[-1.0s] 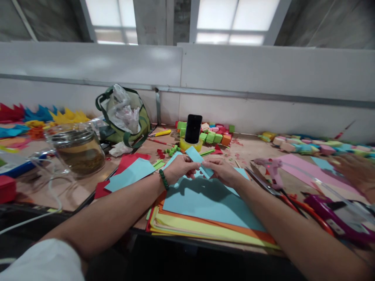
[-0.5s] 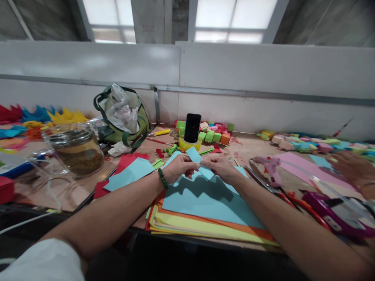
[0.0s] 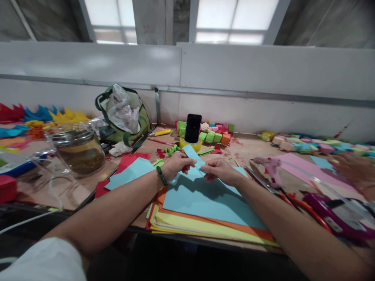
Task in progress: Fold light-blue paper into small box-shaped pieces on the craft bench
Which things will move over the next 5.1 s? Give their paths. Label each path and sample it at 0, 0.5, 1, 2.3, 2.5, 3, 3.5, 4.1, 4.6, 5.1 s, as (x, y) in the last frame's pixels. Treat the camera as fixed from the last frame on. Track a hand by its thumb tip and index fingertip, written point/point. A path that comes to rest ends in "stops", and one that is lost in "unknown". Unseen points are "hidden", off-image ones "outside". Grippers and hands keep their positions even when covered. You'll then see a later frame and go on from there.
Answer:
folded light-blue paper piece: (195, 160) (195, 159) (201, 163) (202, 171) (202, 172) (200, 174) (201, 175) (192, 177) (200, 174) (195, 176)
left hand: (196, 162)/(194, 167) (196, 161)/(192, 164) (204, 171)/(197, 175) (193, 178)/(203, 181) (189, 178)/(203, 182) (190, 183)/(199, 185) (182, 187)/(193, 189) (181, 192)/(188, 190) (181, 191)/(186, 193) (182, 191)/(186, 193)
right hand: (200, 166)/(206, 173) (203, 168)/(205, 173) (202, 163)/(203, 167) (207, 174)/(206, 169) (205, 176)/(206, 175) (202, 181)/(207, 177) (208, 178)/(214, 176) (192, 186)/(200, 182) (213, 175)/(223, 172) (201, 181)/(210, 178)

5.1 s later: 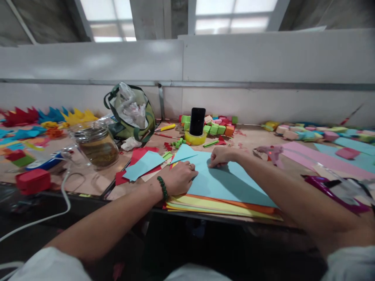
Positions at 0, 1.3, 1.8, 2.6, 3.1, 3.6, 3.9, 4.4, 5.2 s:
folded light-blue paper piece: (202, 165) (206, 160) (207, 154) (210, 158) (212, 155) (203, 154) (200, 151) (205, 162) (205, 163)
left hand: (191, 179)/(195, 180) (203, 170)/(199, 162) (206, 160)/(201, 160) (209, 159)/(198, 166) (205, 163)/(204, 170) (207, 152)/(198, 162) (202, 152)/(196, 158) (201, 170)/(207, 171) (191, 172)/(193, 171)
right hand: (208, 170)/(215, 167) (210, 164)/(214, 158) (212, 149)/(211, 147) (214, 142)/(214, 146) (217, 139)/(217, 142) (205, 150)/(204, 153) (204, 153)/(206, 158) (207, 166)/(210, 163) (218, 168)/(217, 162)

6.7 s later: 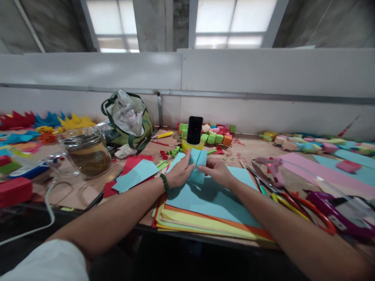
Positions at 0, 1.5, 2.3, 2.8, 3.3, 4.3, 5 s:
folded light-blue paper piece: (197, 165) (197, 160) (193, 157) (199, 157) (201, 152) (199, 154) (199, 163)
left hand: (198, 166)/(195, 152) (197, 160)/(194, 160) (191, 156)/(189, 149) (189, 168)/(195, 160) (196, 160)/(192, 155) (199, 162)/(195, 161) (193, 163)/(196, 161)

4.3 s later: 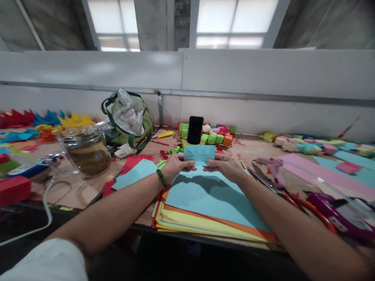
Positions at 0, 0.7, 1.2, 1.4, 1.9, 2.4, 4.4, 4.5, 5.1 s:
folded light-blue paper piece: (199, 155) (199, 163) (198, 166) (198, 167) (199, 168) (198, 167) (199, 160) (200, 162) (198, 176)
left hand: (199, 162)/(195, 161) (193, 163)/(196, 161) (201, 167)/(198, 171) (202, 166)/(194, 173) (199, 164)/(189, 174) (195, 157)/(195, 167) (193, 164)/(194, 162) (191, 163)/(194, 162) (200, 168)/(198, 171)
right hand: (206, 161)/(204, 162) (210, 162)/(207, 161) (201, 165)/(202, 163) (200, 165)/(202, 168) (206, 165)/(209, 169) (206, 163)/(209, 166) (209, 161)/(206, 162) (212, 160)/(207, 163) (200, 166)/(201, 169)

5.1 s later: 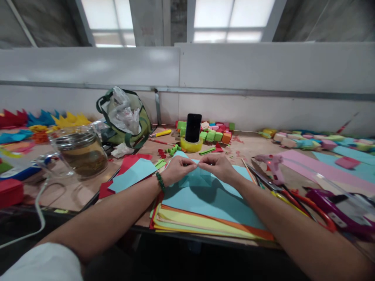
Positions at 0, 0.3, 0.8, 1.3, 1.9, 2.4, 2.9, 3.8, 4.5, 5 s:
folded light-blue paper piece: (197, 175) (198, 175) (198, 170) (201, 164) (197, 158) (200, 155) (197, 153) (196, 155) (198, 152) (196, 156)
left hand: (199, 166)/(197, 170) (198, 165)/(197, 170) (195, 161)/(194, 165) (197, 167)/(197, 161) (191, 162)/(194, 159) (199, 158)/(196, 158) (195, 159)/(190, 151) (194, 158)/(194, 156) (196, 158)/(194, 152) (200, 163)/(190, 147)
right hand: (199, 164)/(200, 168) (202, 164)/(204, 168) (206, 160)/(208, 163) (209, 155)/(212, 158) (205, 163)/(204, 158) (204, 157)/(206, 156) (208, 158)/(210, 155) (206, 161)/(209, 154) (204, 158)/(210, 150) (198, 164)/(205, 142)

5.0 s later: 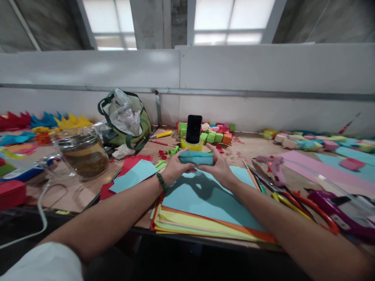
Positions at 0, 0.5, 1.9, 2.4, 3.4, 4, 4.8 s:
folded light-blue paper piece: (196, 158) (198, 158) (202, 159) (199, 157) (202, 161) (207, 170) (199, 173)
left hand: (200, 164)/(191, 148) (199, 164)/(194, 154) (200, 159)/(196, 168) (198, 156)/(195, 168) (199, 160)/(196, 167) (197, 165)/(193, 170) (191, 168)/(190, 166)
right hand: (198, 166)/(205, 143) (201, 167)/(203, 147) (208, 154)/(209, 148) (204, 158)/(206, 161) (206, 160)/(209, 162) (219, 152)/(212, 147) (202, 175)/(197, 168)

